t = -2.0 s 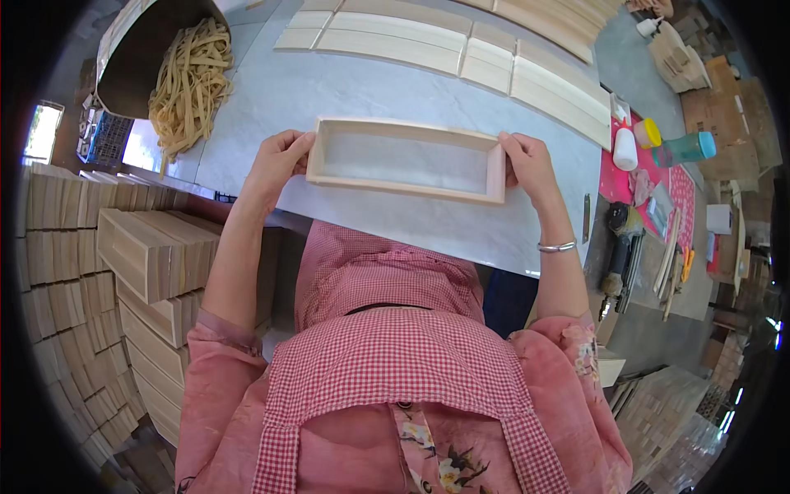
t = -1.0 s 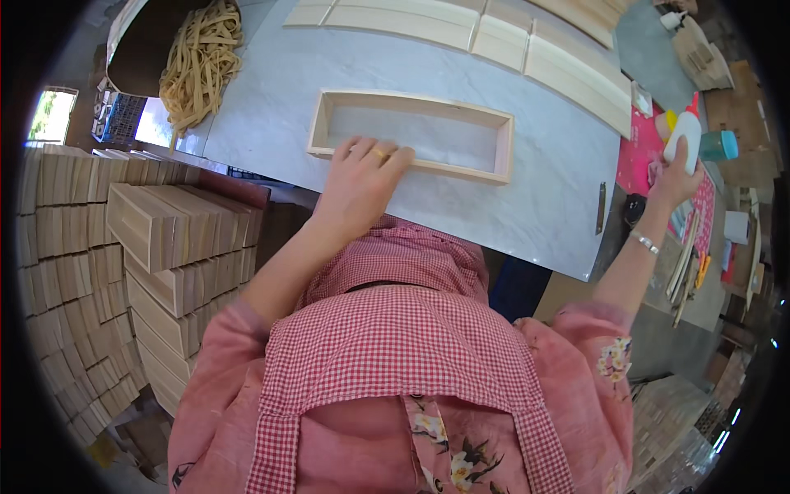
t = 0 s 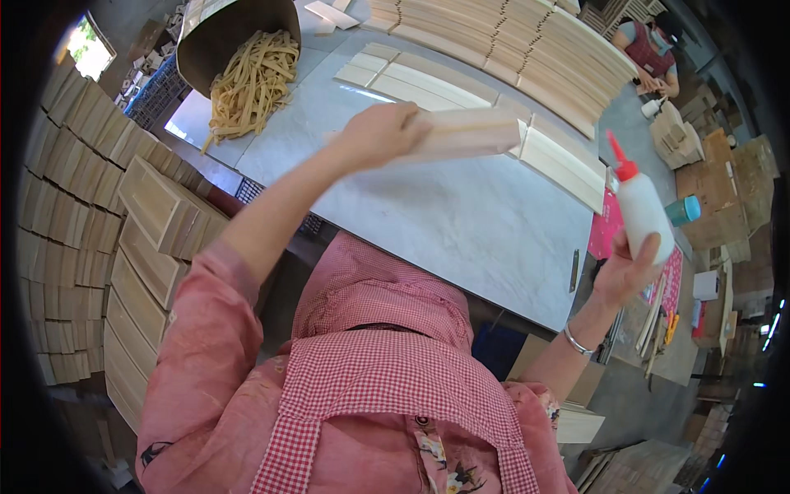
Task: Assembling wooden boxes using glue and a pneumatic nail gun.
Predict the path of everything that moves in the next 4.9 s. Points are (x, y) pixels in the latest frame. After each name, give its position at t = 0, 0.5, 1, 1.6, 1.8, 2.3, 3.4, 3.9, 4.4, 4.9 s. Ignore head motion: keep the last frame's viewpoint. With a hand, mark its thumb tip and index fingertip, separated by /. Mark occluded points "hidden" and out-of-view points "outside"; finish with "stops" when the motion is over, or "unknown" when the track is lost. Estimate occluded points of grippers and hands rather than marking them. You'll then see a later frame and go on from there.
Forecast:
rectangular wooden box frame: (432, 136) (438, 192) (422, 197) (418, 195) (421, 194) (416, 196) (423, 193) (421, 191) (431, 195) (432, 195)
white glue bottle with red nozzle: (643, 212) (483, 160) (407, 167) (397, 152) (400, 144) (405, 151) (397, 133) (437, 147) (513, 185) (556, 211)
left hand: (419, 127)/(413, 133) (441, 249)/(456, 226) (439, 250)/(454, 224) (439, 250)/(454, 225) (438, 250)/(454, 225) (440, 249)/(456, 225) (438, 249)/(454, 226) (439, 249)/(453, 226) (436, 252)/(452, 225) (430, 252)/(448, 225)
right hand: (658, 234)/(654, 218) (513, 169)/(530, 145) (436, 176)/(450, 152) (427, 167)/(443, 138) (427, 159)/(445, 131) (439, 169)/(457, 136) (423, 154)/(441, 124) (458, 166)/(477, 138) (523, 197)/(546, 176) (560, 220)/(584, 205)

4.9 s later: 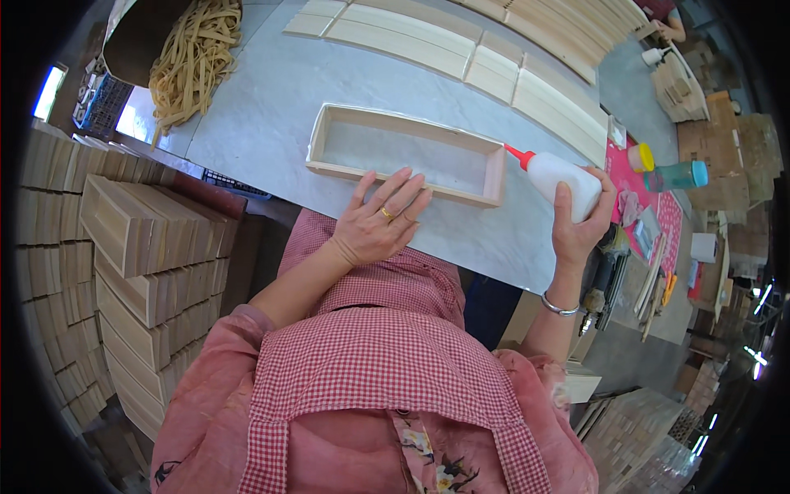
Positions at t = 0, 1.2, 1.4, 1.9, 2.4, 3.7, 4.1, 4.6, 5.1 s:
white glue bottle with red nozzle: (560, 183) (373, 177) (378, 181) (462, 213) (534, 242) (616, 163) stops
thin flat wooden panel: hidden hidden hidden hidden hidden (587, 381) (578, 383) (626, 367) (373, 110)
left hand: (411, 220)/(428, 190) (406, 226)/(414, 206) (407, 227)/(413, 207) (407, 223)/(413, 201) (403, 226)/(409, 201) (366, 219)/(378, 197) (367, 213)/(377, 193) (378, 223)/(395, 202) (408, 224)/(410, 204)
right hand: (561, 185)/(590, 169) (391, 184)/(415, 144) (393, 186)/(418, 145) (475, 215)/(507, 184) (539, 244)/(570, 223) (617, 165)/(626, 179) (587, 363)/(584, 387) (604, 361)/(605, 376) (470, 158)/(452, 85)

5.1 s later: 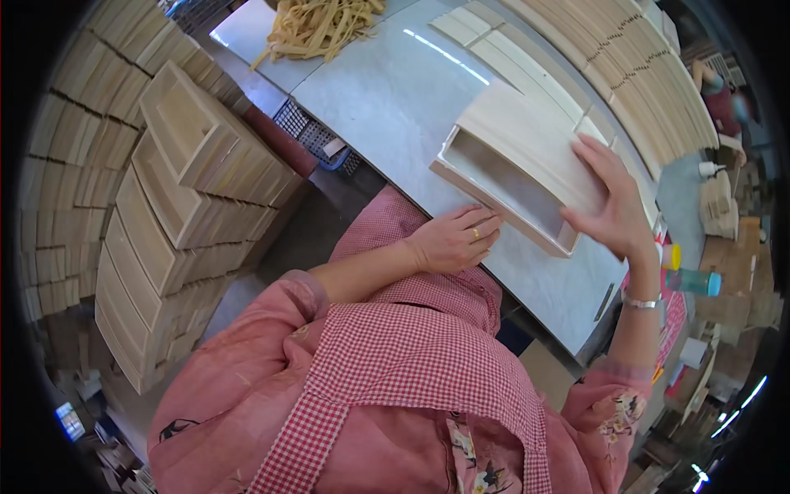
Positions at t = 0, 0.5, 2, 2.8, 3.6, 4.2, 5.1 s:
rectangular wooden box frame: (509, 189) (509, 189) (509, 189) (509, 189) (498, 210) (498, 208) hidden
thin flat wooden panel: (533, 146) (494, 91) (504, 166) (510, 170) (529, 183) (529, 183) (535, 188)
left hand: (487, 246)/(496, 230) (492, 246)/(502, 230) (438, 166)/(437, 146) (431, 160)/(432, 150) (426, 158)/(425, 150) (423, 161)/(421, 154) (538, 236)/(552, 209)
right hand: (571, 213)/(579, 150) (521, 119)/(518, 71) (540, 227)/(555, 165) (528, 220)/(537, 164) (561, 266)/(565, 261) (564, 257)/(565, 260) (617, 332)/(628, 335)

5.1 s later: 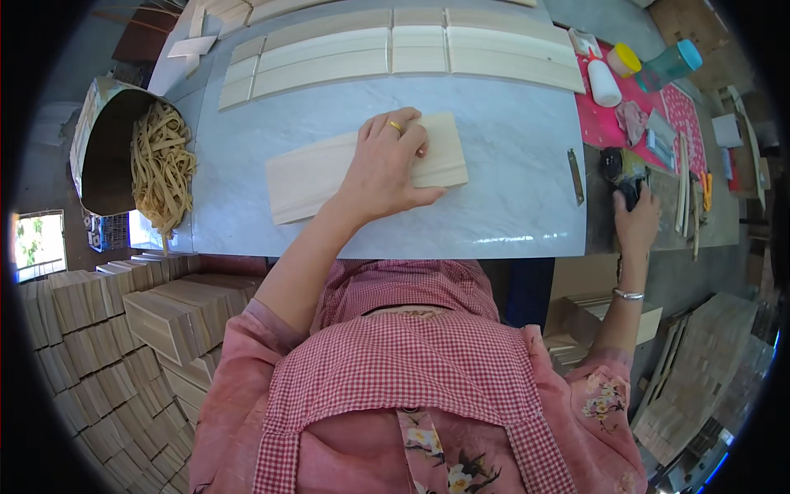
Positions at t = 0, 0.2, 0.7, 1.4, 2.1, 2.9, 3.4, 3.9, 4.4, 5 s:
left hand: (433, 187)/(417, 155) (432, 190)/(417, 156) (402, 178)/(388, 144) (273, 212)/(270, 207) (399, 206)/(385, 162) (420, 194)/(409, 162) (421, 196)/(407, 164) (422, 196)/(406, 163) (430, 192)/(417, 161) (436, 182)/(423, 151)
right hand: (626, 186)/(641, 179) (540, 140)/(538, 133) (448, 128)/(452, 130) (447, 127)/(452, 131) (472, 189)/(472, 182) (468, 187)/(470, 188) (435, 158)/(443, 125) (457, 227)/(462, 190) (633, 124)/(631, 120) (620, 192)/(638, 192)

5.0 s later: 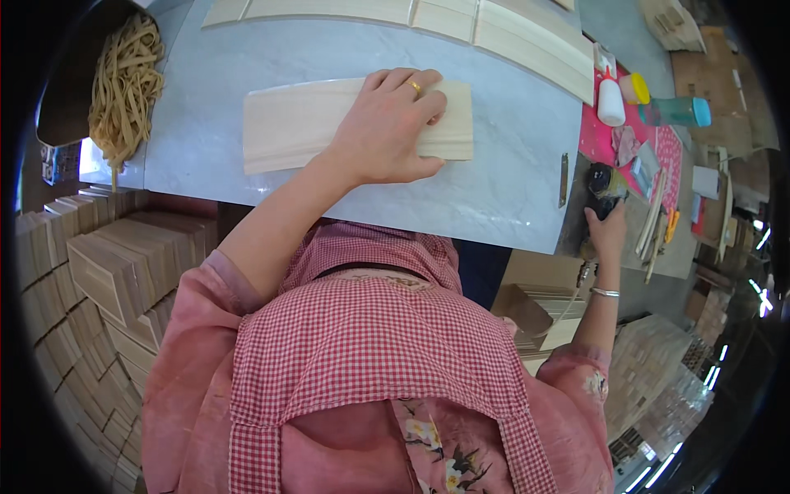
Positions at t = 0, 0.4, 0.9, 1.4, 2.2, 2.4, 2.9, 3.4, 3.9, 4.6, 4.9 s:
thin flat wooden panel: (358, 123) (361, 122) (364, 124) (362, 125) (362, 128) (362, 130) (363, 131) (356, 128) (364, 116) (398, 113) (399, 115)
yellow pneumatic nail gun: (604, 194) (622, 201) (467, 195) (459, 183) (445, 119) (444, 96) (434, 51) (457, 50) (488, 194) (419, 200) (413, 193)
left hand: (433, 151)/(428, 117) (443, 151)/(442, 108) (446, 150)/(444, 112) (446, 149)/(443, 112) (446, 154)/(444, 115) (447, 150)/(444, 115) (448, 157)/(444, 118) (444, 163)/(443, 108) (294, 157)/(290, 89) (352, 153)/(344, 83) (354, 155)/(344, 83)
right hand: (593, 204)/(609, 209) (616, 217)/(623, 222) (537, 229)/(550, 223) (521, 231)/(532, 229) (526, 192)/(537, 194) (530, 179)/(543, 180) (525, 136)/(541, 139) (533, 129)/(548, 133) (540, 200)/(552, 199) (512, 203)/(524, 201) (509, 205)/(525, 203)

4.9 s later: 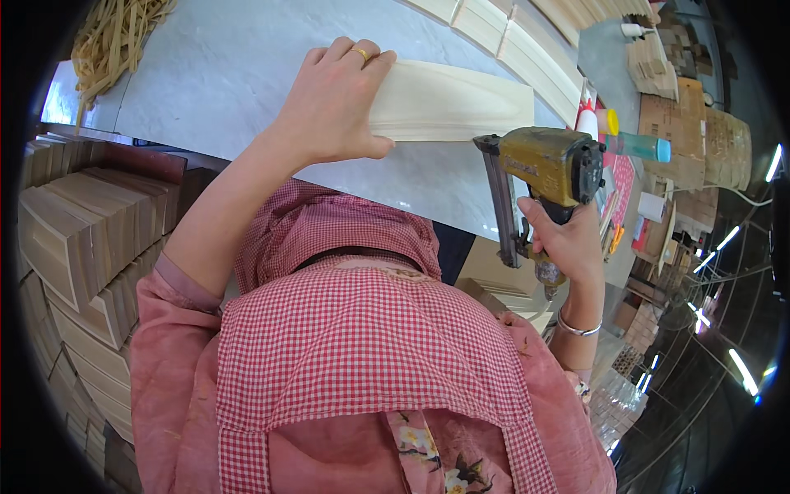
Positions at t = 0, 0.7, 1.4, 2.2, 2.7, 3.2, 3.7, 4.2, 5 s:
thin flat wooden panel: (428, 103) (436, 98) (431, 89) (416, 80) (405, 75) (399, 71) (405, 109) (403, 109) (443, 102)
yellow pneumatic nail gun: (546, 177) (482, 171) (483, 156) (463, 123) (469, 127) (471, 116) (484, 70) (479, 68) (543, 93)
right hand: (524, 201)/(533, 201) (457, 214)/(475, 197) (443, 197)/(464, 189) (433, 161)/(456, 156) (436, 171)/(461, 156) (440, 164)/(464, 155) (460, 107)/(484, 101) (455, 105)/(477, 102) (528, 118)/(541, 120)

